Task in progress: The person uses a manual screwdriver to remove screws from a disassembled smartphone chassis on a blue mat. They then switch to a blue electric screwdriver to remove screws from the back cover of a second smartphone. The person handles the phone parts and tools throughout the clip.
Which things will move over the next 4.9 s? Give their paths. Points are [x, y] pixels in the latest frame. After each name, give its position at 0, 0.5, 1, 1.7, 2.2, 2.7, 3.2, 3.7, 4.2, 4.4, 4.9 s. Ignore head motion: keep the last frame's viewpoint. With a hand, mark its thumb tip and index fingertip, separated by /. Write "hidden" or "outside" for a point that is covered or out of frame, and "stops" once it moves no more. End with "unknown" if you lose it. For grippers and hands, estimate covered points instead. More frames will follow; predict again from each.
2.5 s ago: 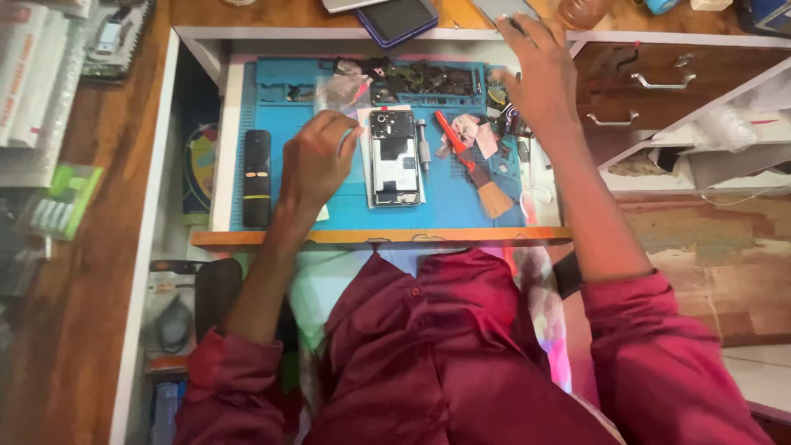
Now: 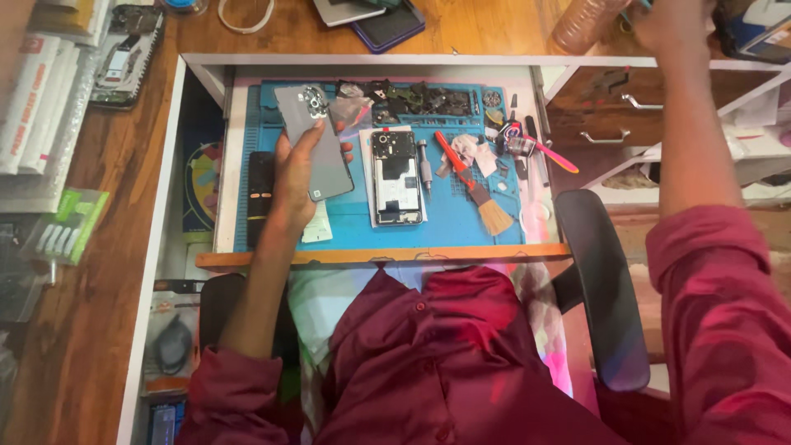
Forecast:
gray smartphone back cover: [314, 141] [308, 142] [333, 160] [307, 153] [318, 179] [330, 184] [333, 191] [318, 187] [321, 193] stops
blue electric screwdriver: hidden [681, 13] [658, 91] [406, 307] [405, 312] stops
left hand: [320, 124]/[324, 116] [312, 125]/[322, 118] [309, 134]/[350, 129] [263, 145]/[316, 107] [271, 191]/[309, 143] [269, 206]/[333, 159] [293, 188]/[340, 169] [287, 195]/[331, 162] [307, 203]/[335, 171] [309, 203]/[335, 171] [318, 200]/[336, 174]

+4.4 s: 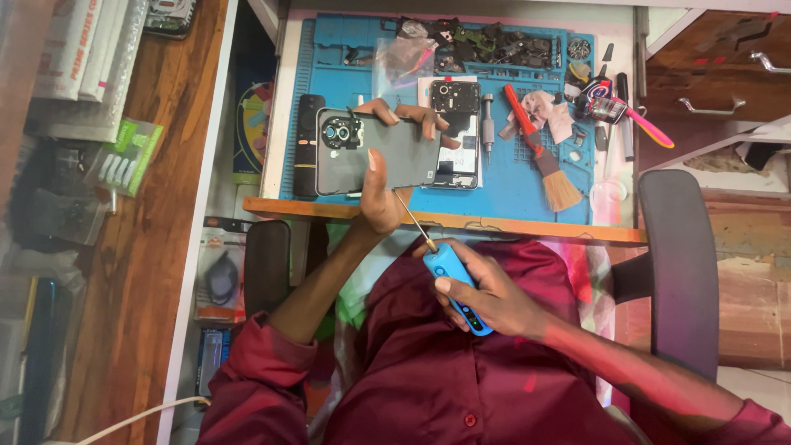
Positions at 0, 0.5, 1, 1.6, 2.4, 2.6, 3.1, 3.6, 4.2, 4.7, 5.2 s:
gray smartphone back cover: [378, 151] [375, 156] [370, 160] [375, 165] [375, 168] [375, 168] [374, 171] [371, 172] [377, 173] [380, 169] [394, 134]
left hand: [370, 153]/[399, 123] [379, 152]/[399, 127] [380, 156]/[415, 133] [392, 165]/[392, 137] [392, 167]/[390, 132] [391, 167]/[389, 133] [390, 168]/[388, 135] [388, 167]/[386, 135] [396, 171]/[391, 136] [394, 164]/[398, 133] [377, 114]/[430, 135]

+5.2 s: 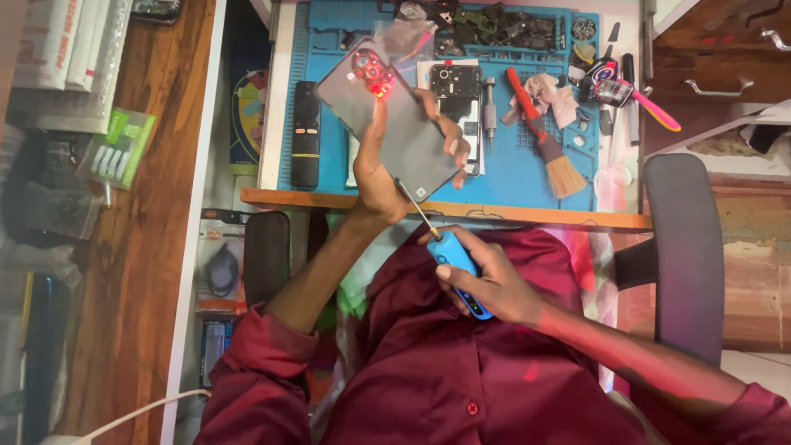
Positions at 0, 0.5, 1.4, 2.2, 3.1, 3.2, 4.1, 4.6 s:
gray smartphone back cover: [391, 120] [405, 137] [396, 138] [369, 117] [408, 143] [404, 145] stops
left hand: [373, 100]/[429, 120] [335, 117]/[441, 146] [327, 121]/[426, 144] [300, 115]/[404, 110] [342, 129]/[444, 137] [340, 131]/[441, 137] [357, 127]/[434, 144] [363, 129]/[430, 149]

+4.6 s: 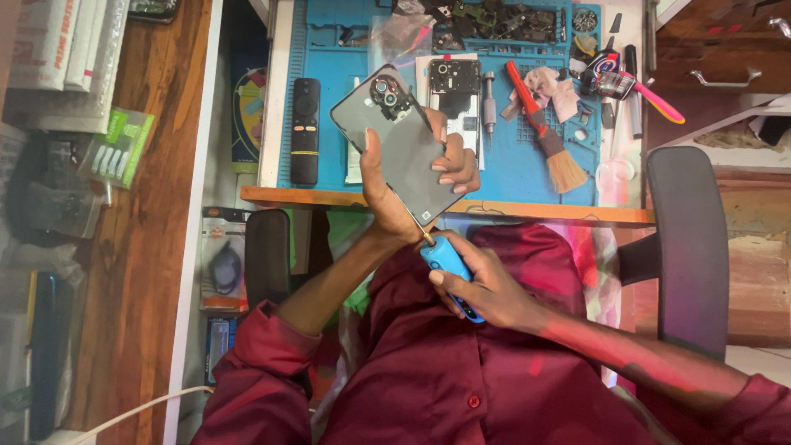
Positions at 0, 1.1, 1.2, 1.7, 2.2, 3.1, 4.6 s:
gray smartphone back cover: [398, 145] [402, 146] [393, 141] [375, 131] [370, 129] [389, 148] [366, 147]
blue electric screwdriver: [451, 278] [453, 275] [452, 275] [452, 275] [453, 276] [462, 273] [461, 264]
left hand: [361, 127]/[429, 147] [359, 133]/[436, 146] [352, 133]/[430, 139] [330, 128]/[410, 122] [325, 129]/[403, 122] [406, 164]/[410, 95] [349, 146]/[396, 115]
right hand: [432, 274]/[420, 247] [433, 273]/[422, 247] [434, 274]/[421, 247] [432, 273]/[422, 247] [433, 273]/[423, 249] [444, 274]/[430, 241] [443, 266]/[435, 242]

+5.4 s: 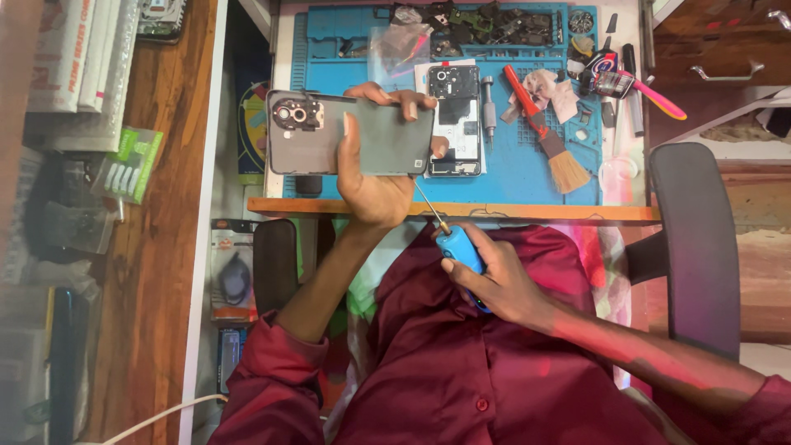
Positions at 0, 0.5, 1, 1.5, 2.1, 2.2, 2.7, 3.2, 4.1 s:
gray smartphone back cover: [351, 135] [348, 137] [389, 129] [380, 133] [377, 132] [377, 132] [379, 136] [372, 132] [367, 132]
left hand: [344, 117]/[384, 109] [348, 115]/[379, 106] [375, 104]/[433, 136] [359, 105]/[413, 127] [353, 105]/[409, 124] [353, 108]/[408, 126] [355, 109]/[409, 126] [347, 105]/[401, 122] [338, 110]/[398, 122]
right hand: [445, 262]/[441, 239] [443, 266]/[438, 241] [441, 267]/[433, 238] [440, 269]/[434, 239] [439, 273]/[427, 249] [441, 272]/[429, 249] [439, 271]/[426, 249] [439, 269]/[428, 251] [439, 265]/[429, 245]

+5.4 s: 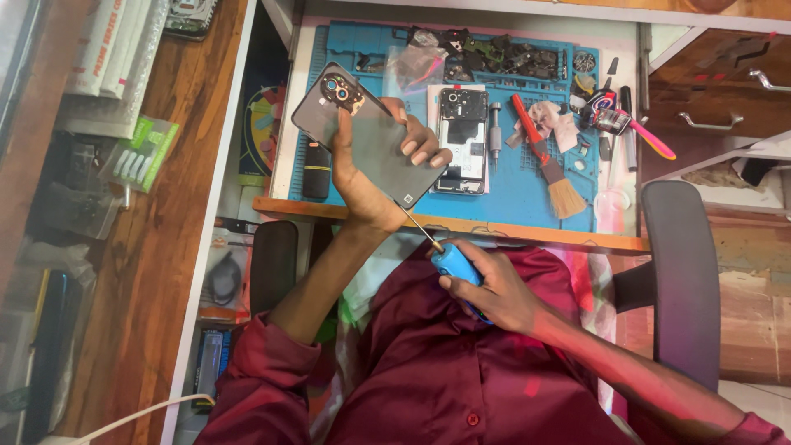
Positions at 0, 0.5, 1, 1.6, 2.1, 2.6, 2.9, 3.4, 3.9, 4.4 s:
left hand: [336, 113]/[395, 120] [337, 110]/[392, 119] [336, 107]/[390, 116] [337, 105]/[386, 117] [343, 106]/[392, 118] [358, 115]/[407, 132] [356, 115]/[404, 129] [354, 113]/[403, 129] [343, 109]/[393, 124] [338, 108]/[384, 120]

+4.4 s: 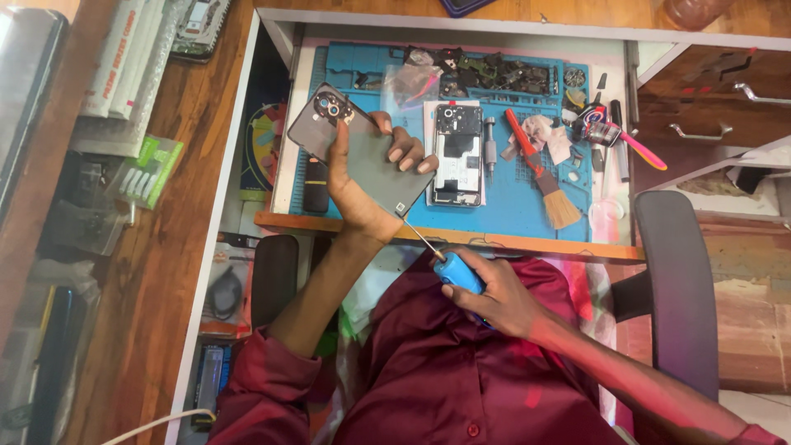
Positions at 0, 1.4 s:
right hand: [446, 291]/[439, 264] [448, 275]/[446, 246]

